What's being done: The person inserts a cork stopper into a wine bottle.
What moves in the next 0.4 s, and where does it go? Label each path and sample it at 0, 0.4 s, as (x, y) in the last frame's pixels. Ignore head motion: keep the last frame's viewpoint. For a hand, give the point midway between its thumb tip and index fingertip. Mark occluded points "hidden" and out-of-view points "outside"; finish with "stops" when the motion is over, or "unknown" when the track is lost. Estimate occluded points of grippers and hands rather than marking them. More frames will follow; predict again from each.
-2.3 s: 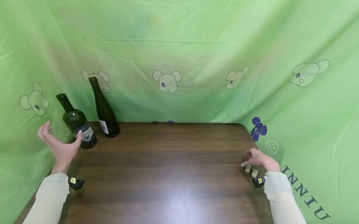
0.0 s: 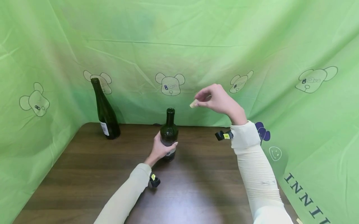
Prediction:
beige cork stopper: (194, 104) (181, 103)
right hand: (200, 104) (185, 103)

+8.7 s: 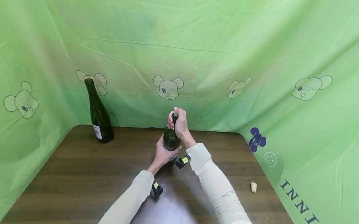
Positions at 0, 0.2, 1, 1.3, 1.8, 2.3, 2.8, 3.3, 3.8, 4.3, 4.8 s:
broad-shouldered green wine bottle: (172, 141) (172, 140) (173, 141) (180, 137) (197, 127) (201, 124) stops
slender tapered green wine bottle: (99, 114) (99, 114) (99, 114) (99, 114) (99, 114) (99, 114) (99, 114) (99, 117) (106, 123) (131, 131) (162, 138)
beige cork stopper: (176, 114) (176, 114) (184, 110) (187, 109) (206, 100) (210, 97) stops
beige cork stopper: (254, 187) (254, 187) (254, 187) (254, 187) (254, 187) (254, 187) (254, 187) (254, 187) (251, 189) (236, 173) (216, 151)
left hand: (180, 141) (180, 141) (181, 141) (178, 144) (159, 151) (113, 125) (95, 109) (103, 114) (114, 121) (139, 130) (171, 137)
right hand: (178, 114) (177, 115) (175, 116) (181, 112) (202, 102) (205, 103) (229, 119) (253, 182) (252, 191) (237, 174) (218, 151)

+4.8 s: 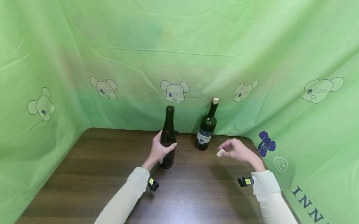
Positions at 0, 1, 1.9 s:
slender tapered green wine bottle: (168, 139) (180, 143) (180, 143)
beige cork stopper: (220, 153) (188, 106) (185, 110)
left hand: (177, 139) (189, 143) (189, 143)
right hand: (224, 154) (192, 106) (187, 108)

